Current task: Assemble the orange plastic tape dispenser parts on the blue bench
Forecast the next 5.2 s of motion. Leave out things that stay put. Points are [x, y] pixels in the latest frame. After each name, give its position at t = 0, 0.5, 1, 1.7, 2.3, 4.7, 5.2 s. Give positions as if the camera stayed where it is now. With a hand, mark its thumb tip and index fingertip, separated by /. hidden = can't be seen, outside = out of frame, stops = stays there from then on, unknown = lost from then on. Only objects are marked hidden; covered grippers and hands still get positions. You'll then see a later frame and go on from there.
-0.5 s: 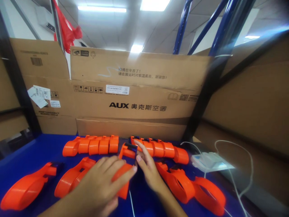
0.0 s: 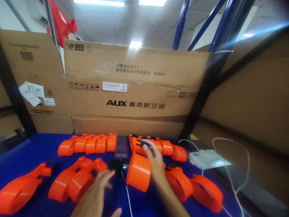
orange tape dispenser body: [139, 168] [137, 171] [126, 176] [120, 179] [123, 181] [115, 171] [126, 187]
black roller: [143, 143] [141, 145] [132, 145] [123, 145] [123, 147] [114, 138] [126, 151]
blue plastic end cap: hidden hidden hidden [130, 150] [131, 151] [123, 143] [134, 156]
left hand: [114, 204]/[112, 170] [118, 202]/[120, 177] [126, 145]/[127, 142] [119, 148]/[118, 143] [122, 149]/[121, 143] unknown
right hand: [144, 144]/[141, 140] [141, 146]/[139, 141] [133, 149]/[133, 141] [126, 155]/[127, 154] [130, 161]/[131, 161] [125, 161]/[123, 158] [132, 157]/[130, 149]

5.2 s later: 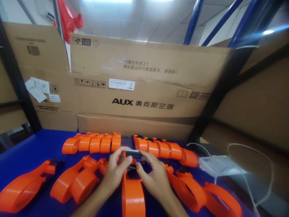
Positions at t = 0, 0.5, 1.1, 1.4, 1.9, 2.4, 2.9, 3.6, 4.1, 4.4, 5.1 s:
orange tape dispenser body: [133, 192] [126, 191] [126, 190] [126, 192] [125, 191] [132, 190] [134, 190] [130, 193] [126, 191] [125, 191] [126, 193]
black roller: [132, 153] [129, 160] [126, 156] [126, 158] [125, 156] [125, 155] [125, 156] [126, 157] [125, 154] [126, 156] [126, 158]
blue plastic end cap: [141, 159] [137, 165] [134, 162] [134, 163] [134, 162] [133, 158] [134, 160] [134, 162] [133, 159] [134, 161] [135, 164]
left hand: [132, 156]/[132, 152] [132, 161]/[131, 162] [127, 155]/[128, 161] [128, 157]/[129, 162] [127, 156]/[128, 160] [128, 156]/[129, 156] [131, 157]/[131, 155] [133, 159]/[131, 158] [131, 158]/[129, 155] [129, 156]/[130, 157] [130, 158]/[132, 158]
right hand: [139, 160]/[137, 150] [136, 168]/[134, 166] [134, 166]/[130, 154] [135, 168]/[130, 160] [134, 168]/[129, 156] [138, 166]/[131, 152] [139, 167]/[132, 150] [138, 168]/[132, 154] [137, 167]/[132, 153] [134, 167]/[133, 156] [136, 169]/[132, 162]

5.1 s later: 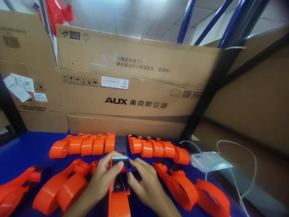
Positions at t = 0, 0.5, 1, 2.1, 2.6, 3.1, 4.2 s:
orange tape dispenser body: [119, 198] [112, 196] [114, 196] [116, 196] [115, 194] [109, 188] [119, 199]
black roller: [119, 160] [116, 156] [116, 156] [116, 156] [114, 154] [111, 151] [121, 159]
blue plastic end cap: [129, 166] [146, 153] hidden hidden hidden hidden hidden
left hand: [123, 160]/[125, 160] [117, 154]/[120, 154] [118, 154]/[120, 156] [119, 154]/[120, 156] [117, 152]/[118, 154] [111, 147]/[116, 151] [124, 159]/[123, 159]
right hand: [130, 171]/[125, 164] [144, 152]/[144, 157] [142, 163]/[141, 160] [135, 176]/[134, 176] [132, 174]/[132, 170] [138, 177]/[139, 176] [131, 167]/[127, 160]

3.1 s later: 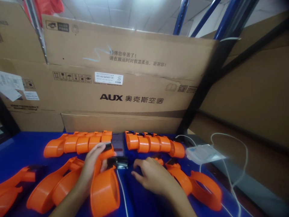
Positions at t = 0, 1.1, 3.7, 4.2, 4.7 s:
orange tape dispenser body: [104, 184] [115, 193] hidden [117, 177] [129, 156]
black roller: [106, 148] [116, 155] hidden hidden hidden
left hand: [107, 143]/[111, 147] [120, 155]/[119, 154] unknown
right hand: [134, 172]/[135, 171] [126, 162]/[122, 155] [133, 156]/[130, 156] [122, 203]/[117, 160] [135, 169]/[133, 142]

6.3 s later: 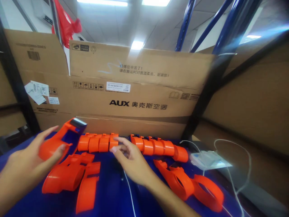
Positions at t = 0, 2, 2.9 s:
orange tape dispenser with blue end: [56, 145] [132, 167] [130, 169]
left hand: [63, 145]/[53, 130] [118, 143]/[127, 143] [114, 156]/[113, 145]
right hand: [113, 148]/[113, 139] [133, 149]/[131, 142] [133, 148]/[131, 141]

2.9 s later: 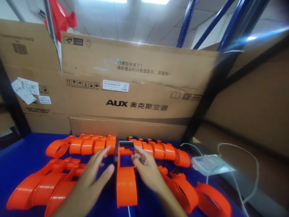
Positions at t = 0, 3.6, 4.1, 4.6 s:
orange tape dispenser with blue end: [126, 181] hidden [108, 171] [111, 174]
right hand: [131, 154]/[129, 145] [125, 202]/[123, 209] [126, 189]/[125, 194] [130, 174]/[129, 180]

